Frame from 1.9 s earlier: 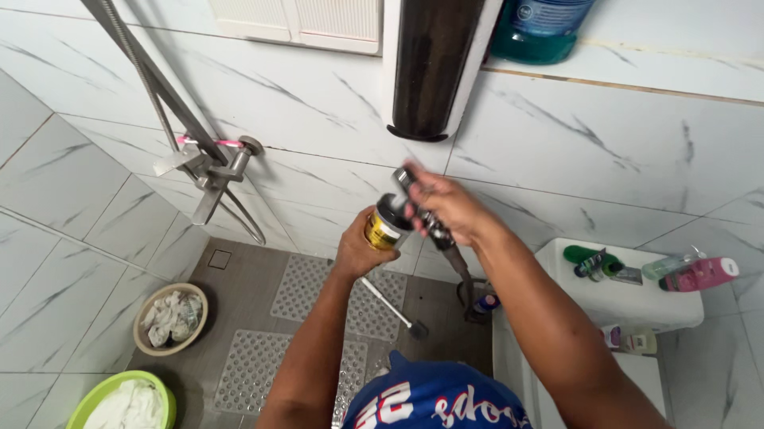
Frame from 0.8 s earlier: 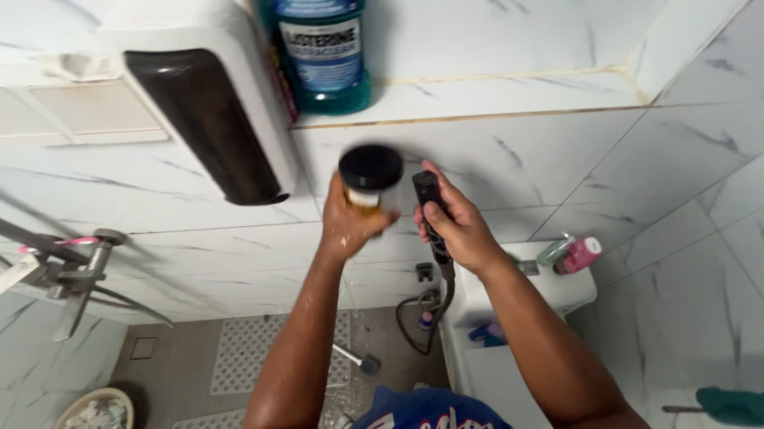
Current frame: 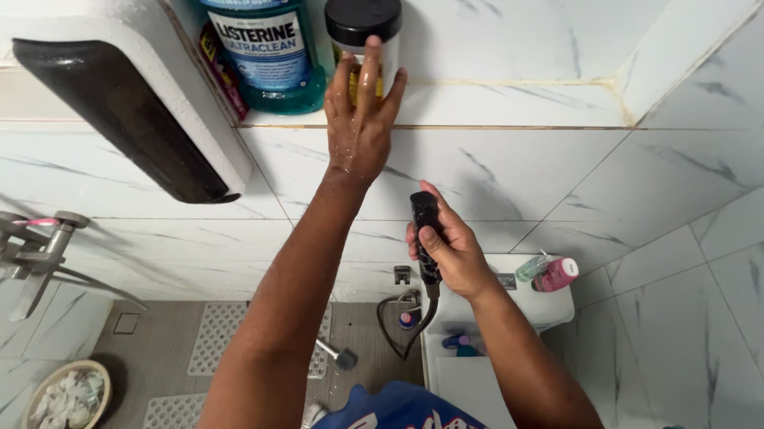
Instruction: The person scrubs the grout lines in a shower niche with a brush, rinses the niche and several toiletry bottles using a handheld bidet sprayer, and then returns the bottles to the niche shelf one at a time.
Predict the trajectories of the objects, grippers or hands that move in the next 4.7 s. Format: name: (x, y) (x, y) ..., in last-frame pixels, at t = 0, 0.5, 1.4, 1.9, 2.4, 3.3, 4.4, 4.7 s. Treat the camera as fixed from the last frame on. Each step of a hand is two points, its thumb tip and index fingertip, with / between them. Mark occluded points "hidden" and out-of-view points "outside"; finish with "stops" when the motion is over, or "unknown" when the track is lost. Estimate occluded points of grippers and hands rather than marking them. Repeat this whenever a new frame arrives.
black handheld bidet sprayer: (426, 235) (416, 236) (415, 194) (462, 265) (592, 345) (601, 324) (553, 83) (570, 120)
black-lidded jar with yellow label: (364, 48) (351, 46) (368, 56) (367, 77) stops
clear pump bottle: (532, 267) (532, 267) (532, 267) (532, 267) (532, 267) hidden (461, 91) (468, 62)
pink Palmolive bottle: (556, 275) (556, 275) (556, 275) (556, 275) (556, 275) (570, 279) (527, 46) (526, 75)
left hand: (372, 98)/(399, 63) (377, 84)/(354, 16) (377, 68)/(396, 60) (433, 242)/(445, 230) (527, 292)/(553, 268) (558, 276)/(577, 273) (501, 30)/outside (493, 94)/(451, 37)
right hand: (422, 229)/(421, 184) (408, 231)/(412, 186) (411, 183)/(427, 137) (447, 266)/(498, 233) (591, 339)/(604, 325) (590, 319)/(595, 308) (512, 73)/(531, 77) (578, 108)/(560, 115)

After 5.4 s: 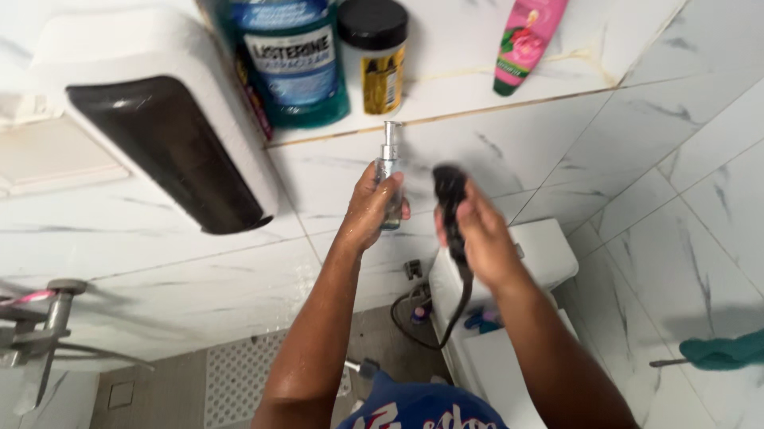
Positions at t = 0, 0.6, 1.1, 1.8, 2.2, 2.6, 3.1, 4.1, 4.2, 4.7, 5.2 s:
black handheld bidet sprayer: (452, 214) (422, 253) (448, 276) (453, 239) (438, 249) (428, 246) (462, 232) (492, 201) (493, 200) (523, 207) (447, 232)
clear pump bottle: (389, 181) (372, 228) (366, 224) (396, 240) (384, 238) (374, 229) (427, 120) (423, 36) (417, 35) (421, 67) (421, 67)
pink Palmolive bottle: (525, 42) (525, 42) (525, 42) (525, 42) (525, 42) (525, 42) (525, 42) (525, 42) (525, 42) (522, 21) (389, 188)
left hand: (399, 176)/(400, 173) (388, 231)/(378, 212) (372, 210)/(359, 204) (405, 233)/(394, 224) (394, 228)/(379, 214) (386, 214)/(373, 207) (442, 142)/(423, 110) (428, 103)/(433, 80) (433, 108)/(427, 83) (526, 72)/(489, 22) (387, 212)/(399, 195)
right hand: (465, 205)/(442, 180) (427, 244)/(420, 214) (454, 272)/(432, 244) (458, 237)/(432, 207) (442, 244)/(419, 222) (431, 243)/(411, 220) (473, 212)/(451, 222) (506, 179)/(472, 182) (506, 178)/(473, 182) (539, 201)/(525, 158) (454, 234)/(430, 201)

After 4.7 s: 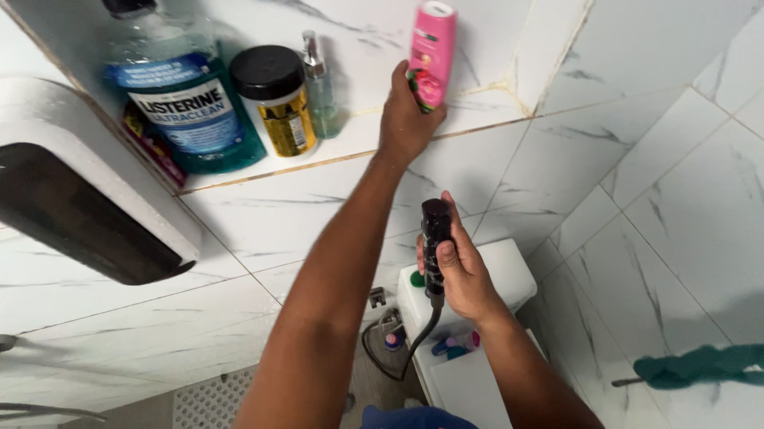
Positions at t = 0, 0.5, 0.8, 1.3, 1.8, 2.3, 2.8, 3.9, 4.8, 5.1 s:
black handheld bidet sprayer: (436, 248) (362, 275) (284, 322) (199, 350) (145, 359) (155, 342) (199, 333) (443, 166) (392, 101) (390, 102)
pink Palmolive bottle: (430, 57) (311, 226) (238, 286) (173, 354) (132, 351) (131, 336) (157, 319) (387, 78) (354, 60) (351, 63)
left hand: (443, 106)/(403, 57) (312, 251)/(327, 232) (245, 302)/(245, 293) (178, 359)/(157, 335) (132, 359)/(150, 335) (137, 339)/(135, 327) (178, 313)/(160, 304) (418, 118)/(348, 66) (368, 151)/(354, 119) (370, 150)/(357, 123)
right hand: (447, 243)/(441, 195) (365, 279)/(347, 241) (281, 324)/(267, 296) (182, 344)/(176, 316) (132, 363)/(122, 330) (146, 343)/(137, 310) (185, 332)/(178, 305) (408, 168)/(426, 146) (366, 106)/(379, 102) (361, 105)/(378, 103)

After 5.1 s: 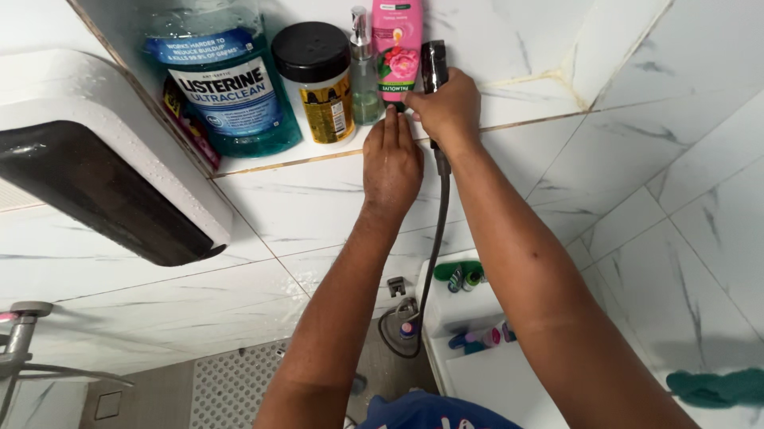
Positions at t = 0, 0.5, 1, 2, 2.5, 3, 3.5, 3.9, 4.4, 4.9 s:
black handheld bidet sprayer: (436, 93) (465, 140) (532, 304) (526, 323) (479, 283) (410, 283) (348, 295) (347, 275) (405, 277) (488, 259)
pink Palmolive bottle: (398, 50) (404, 69) (401, 82) stops
dark Nivea tube: (456, 279) (456, 279) (456, 279) (447, 276) (438, 260) (358, 248) (308, 250) (307, 263) (363, 238) (468, 84)
left hand: (412, 143)/(399, 114) (415, 152)/(412, 120) (444, 243)/(459, 227) (444, 273)/(447, 265) (427, 235)/(435, 232) (364, 227)/(369, 226) (306, 224)/(317, 235) (303, 229)/(321, 230) (368, 216)/(367, 213) (470, 68)/(453, 33)
right hand: (405, 95)/(423, 94) (441, 123)/(452, 120) (533, 303)/(553, 281) (533, 325)/(534, 300) (488, 282)/(479, 254) (412, 273)/(406, 247) (349, 291)/(345, 260) (345, 277)/(344, 243) (409, 270)/(400, 247) (500, 248)/(483, 232)

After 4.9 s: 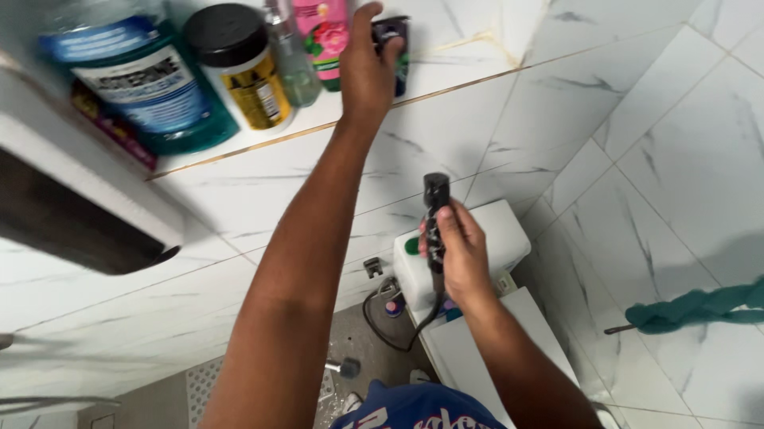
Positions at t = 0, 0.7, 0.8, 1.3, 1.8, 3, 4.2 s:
black handheld bidet sprayer: (437, 222) (468, 224) (480, 226) (485, 247) (479, 230) (352, 241) (358, 232)
dark Nivea tube: (394, 54) (402, 44) (409, 47) stops
small green bottle with black cap: (439, 250) (439, 250) (439, 250) (441, 244) (443, 237) (321, 213) (323, 211)
left hand: (397, 39)/(375, 5) (413, 73)/(385, 53) (412, 89)/(380, 65) (435, 262)/(449, 248) (448, 238)/(441, 225) (303, 194)/(323, 182) (298, 197)/(315, 184)
right hand: (445, 209)/(430, 197) (479, 211)/(461, 207) (492, 215)/(472, 215) (497, 240)/(484, 226) (487, 220)/(475, 205) (352, 230)/(344, 208) (357, 231)/(349, 206)

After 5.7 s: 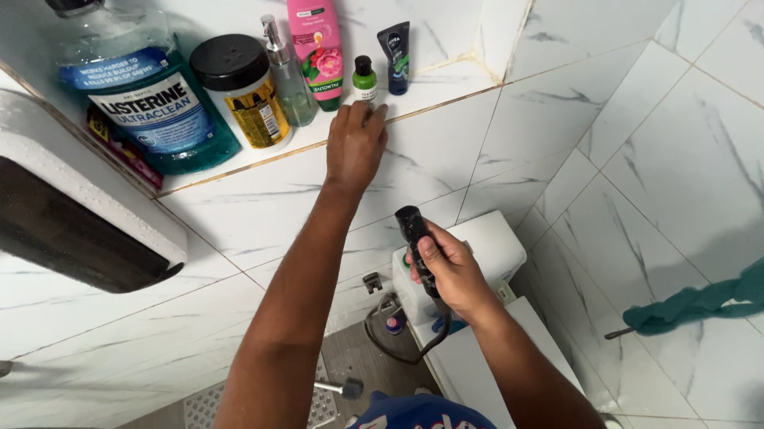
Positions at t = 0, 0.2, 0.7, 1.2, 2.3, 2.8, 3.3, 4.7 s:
black handheld bidet sprayer: (419, 249) (421, 252) (436, 268) (545, 312) (505, 349) (497, 332) (504, 286) (347, 263)
small green bottle with black cap: (364, 81) (360, 70) (361, 62) (382, 75) stops
blue pouch with purple cap: (455, 316) (455, 316) (455, 316) (455, 316) (459, 311) (459, 289) (461, 247) (310, 268)
left hand: (378, 129)/(380, 102) (385, 120)/(377, 94) (400, 115)/(380, 82) (444, 264)/(456, 252) (449, 320)/(459, 315) (453, 312)/(458, 307) (459, 206)/(462, 203) (296, 204)/(307, 219)
right hand: (422, 238)/(404, 221) (424, 240)/(406, 225) (440, 259)/(427, 241) (559, 309)/(545, 286) (510, 344)/(508, 331) (498, 333)/(500, 314) (514, 285)/(510, 254) (343, 254)/(331, 230)

